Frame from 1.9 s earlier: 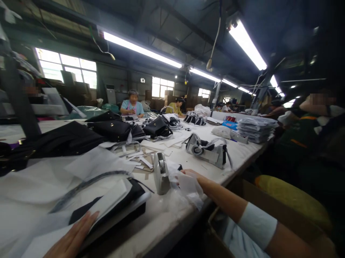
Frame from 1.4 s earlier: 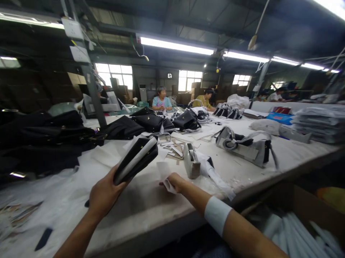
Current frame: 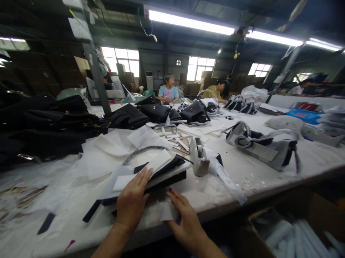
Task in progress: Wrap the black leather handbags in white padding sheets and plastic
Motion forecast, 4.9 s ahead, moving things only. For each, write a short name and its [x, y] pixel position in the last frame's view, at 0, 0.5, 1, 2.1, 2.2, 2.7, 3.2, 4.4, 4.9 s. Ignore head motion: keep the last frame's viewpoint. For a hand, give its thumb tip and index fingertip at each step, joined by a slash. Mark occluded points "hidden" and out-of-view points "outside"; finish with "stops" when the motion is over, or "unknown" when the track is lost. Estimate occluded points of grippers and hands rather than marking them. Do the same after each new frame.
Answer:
black handbag with white foam padding: [147, 178] [146, 176] [151, 187] [147, 187] [147, 189] [149, 188] stops
translucent plastic strip: [166, 211] [170, 217] [167, 238] hidden hidden [170, 167] [168, 161] [173, 162] [176, 166]
left hand: [140, 193]/[151, 170] [140, 192]/[151, 168] [148, 203]/[161, 186] [165, 191]/[165, 191] [165, 194]/[167, 185] [157, 199]/[171, 188] [162, 197]/[170, 188] stops
right hand: [168, 218]/[167, 193] [180, 224]/[170, 222] [177, 228]/[168, 224] [179, 193]/[167, 186] [179, 193]/[168, 185] [167, 161]/[167, 164] [160, 157]/[158, 154] [161, 154]/[167, 159] [169, 160]/[173, 163]

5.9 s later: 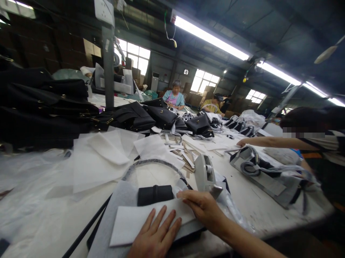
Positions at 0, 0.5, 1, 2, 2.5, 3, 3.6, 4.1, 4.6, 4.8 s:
black handbag with white foam padding: [151, 217] [148, 217] [151, 220] [155, 224] [155, 220] [150, 218] stops
translucent plastic strip: [181, 195] [182, 205] [188, 245] outside outside [183, 212] [181, 207] stops
left hand: [165, 233]/[180, 221] [155, 236]/[180, 221] [157, 238]/[182, 222] [158, 238]/[182, 221] [161, 239]/[183, 223] [170, 235]/[180, 224] [168, 239]/[179, 226] [171, 241]/[181, 225] [158, 239]/[184, 222] [156, 239]/[182, 218]
right hand: [184, 200]/[177, 198] [190, 216]/[181, 212] [205, 247]/[194, 238] outside outside/[202, 257] [193, 212]/[183, 215] [183, 208]/[186, 211] [182, 204]/[185, 208] [181, 202]/[178, 197] [181, 202]/[177, 199]

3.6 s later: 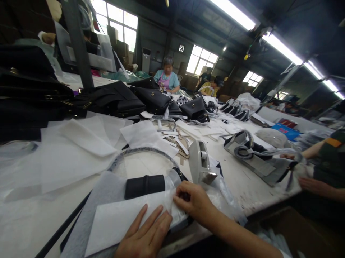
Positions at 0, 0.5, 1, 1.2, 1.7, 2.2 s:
left hand: [158, 234]/[171, 218] [162, 235]/[173, 216] [147, 234]/[176, 215] [145, 234]/[174, 211] [147, 232]/[174, 211] [148, 232]/[176, 211]
right hand: [176, 198]/[178, 201] [174, 194]/[178, 198] [174, 192]/[171, 187] [174, 191]/[170, 189] [172, 187]/[169, 185] [183, 207]/[172, 202]

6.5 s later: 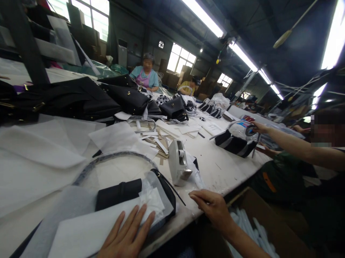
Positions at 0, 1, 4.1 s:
translucent plastic strip: [151, 199] [151, 202] [144, 192]
right hand: [192, 196]/[189, 196] [148, 203]/[147, 202] [146, 219]/[146, 221]

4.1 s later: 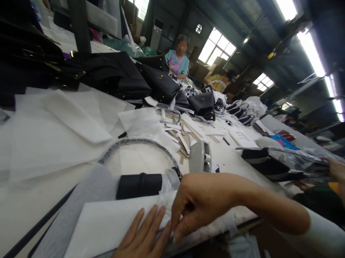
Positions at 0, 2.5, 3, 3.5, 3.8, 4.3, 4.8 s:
black handbag with white foam padding: [124, 219] hidden hidden [135, 210] [131, 217] [133, 217] [136, 213]
translucent plastic strip: [170, 197] [170, 196] [171, 197] [169, 198] [174, 205] [170, 199] [176, 197]
right hand: [180, 247]/[176, 243] [165, 187]/[166, 177] [167, 197]/[158, 174] [165, 182]/[162, 176] [169, 195]/[163, 183] [168, 233]/[160, 211] [166, 229]/[154, 219]

